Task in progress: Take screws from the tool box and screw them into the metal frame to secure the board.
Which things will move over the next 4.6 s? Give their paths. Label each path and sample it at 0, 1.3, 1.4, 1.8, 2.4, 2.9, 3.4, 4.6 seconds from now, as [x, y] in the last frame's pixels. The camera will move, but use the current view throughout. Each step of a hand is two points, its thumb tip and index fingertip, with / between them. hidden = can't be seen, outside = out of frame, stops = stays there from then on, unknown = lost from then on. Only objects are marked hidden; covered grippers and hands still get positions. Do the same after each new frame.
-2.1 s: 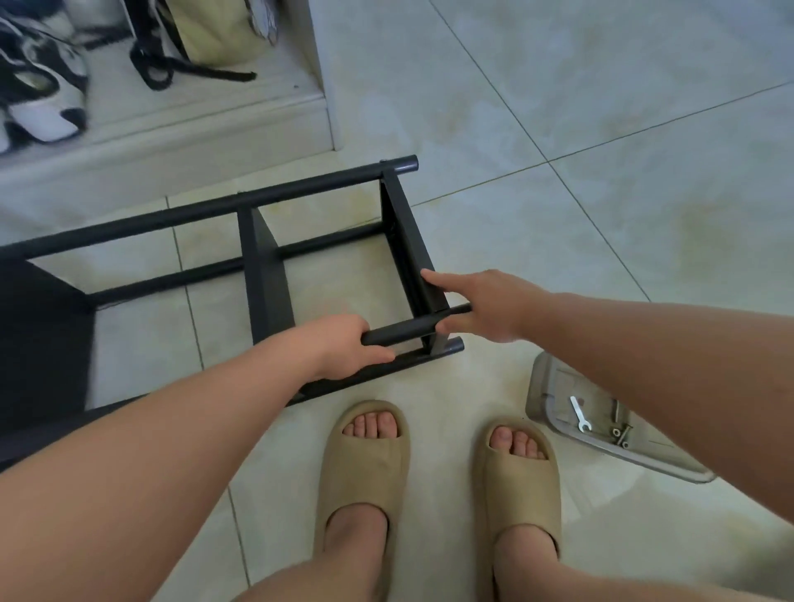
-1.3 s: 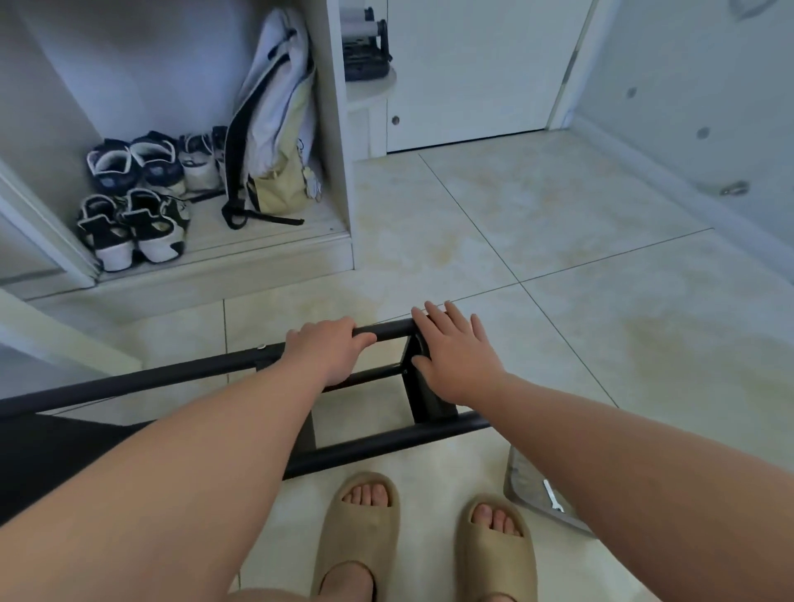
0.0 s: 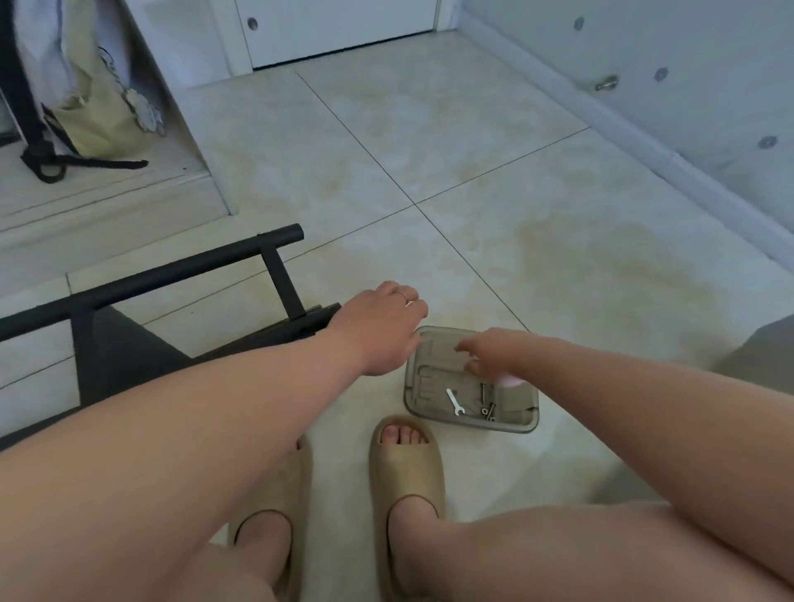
black metal shelf frame: [105, 366] [105, 366] [105, 366] [108, 363] [112, 339] [117, 340] [122, 340] [124, 340]
silver screw: hidden hidden hidden [351, 327] [309, 321] [312, 332] [303, 323] hidden
left hand: [420, 329]/[422, 305] [410, 369]/[411, 365] [397, 355]/[396, 354] [256, 342]/[259, 344] [275, 301]/[259, 330] [285, 309]/[284, 341] [285, 314]/[287, 322] [281, 326]/[291, 335]
right hand: [465, 360]/[455, 343] [467, 344]/[460, 342] [456, 324]/[446, 326] [371, 313]/[359, 317] [325, 320]/[324, 320] [329, 330]/[330, 329] [319, 326]/[320, 326] [309, 331]/[313, 333]

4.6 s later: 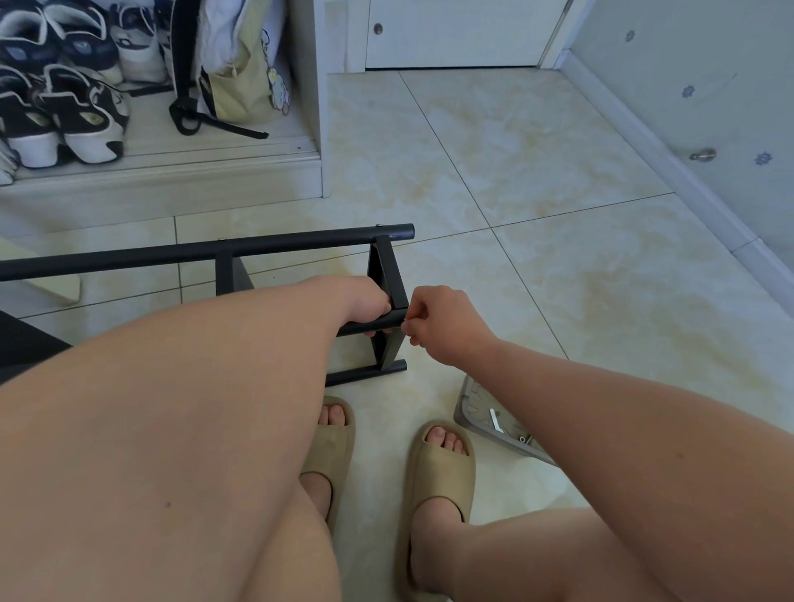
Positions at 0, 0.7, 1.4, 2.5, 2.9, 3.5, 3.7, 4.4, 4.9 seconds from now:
black metal shelf frame: [231, 288] [232, 289] [234, 295] [305, 297] [305, 297] [305, 297] [305, 297] [305, 297] [234, 294]
left hand: [382, 311]/[384, 320] [381, 313]/[391, 334] [373, 293]/[375, 296] [490, 430]/[472, 420] [490, 429]/[472, 421] [489, 415]/[485, 403] [489, 370]/[473, 384] [385, 278]/[424, 317] [358, 312]/[343, 313]
right hand: [411, 322]/[414, 324] [404, 323]/[422, 308] [410, 325]/[430, 307] [541, 432]/[528, 433] [528, 432]/[520, 433] [527, 412]/[526, 413] [533, 357]/[529, 361] [449, 273]/[434, 271] [407, 331]/[417, 305]

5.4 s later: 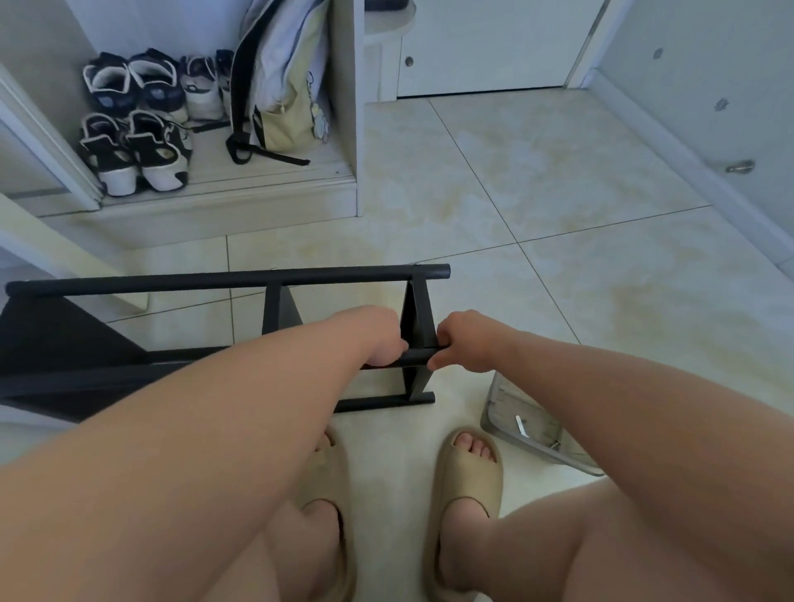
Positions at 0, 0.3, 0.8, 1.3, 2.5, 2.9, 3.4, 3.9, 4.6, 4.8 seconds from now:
black metal shelf frame: [278, 323] [262, 369] [262, 396] [269, 418] stops
left hand: [405, 339]/[382, 346] [418, 393]/[396, 412] [405, 485]/[387, 504] [406, 542]/[388, 545] [373, 522]/[398, 536] [401, 518]/[400, 521] [400, 556]/[396, 572] [391, 576]/[397, 591] [392, 584]/outside [396, 582]/[399, 598]
right hand: [427, 365]/[448, 359] [411, 459]/[442, 453] [382, 564]/[428, 565] outside outside/[431, 458] stops

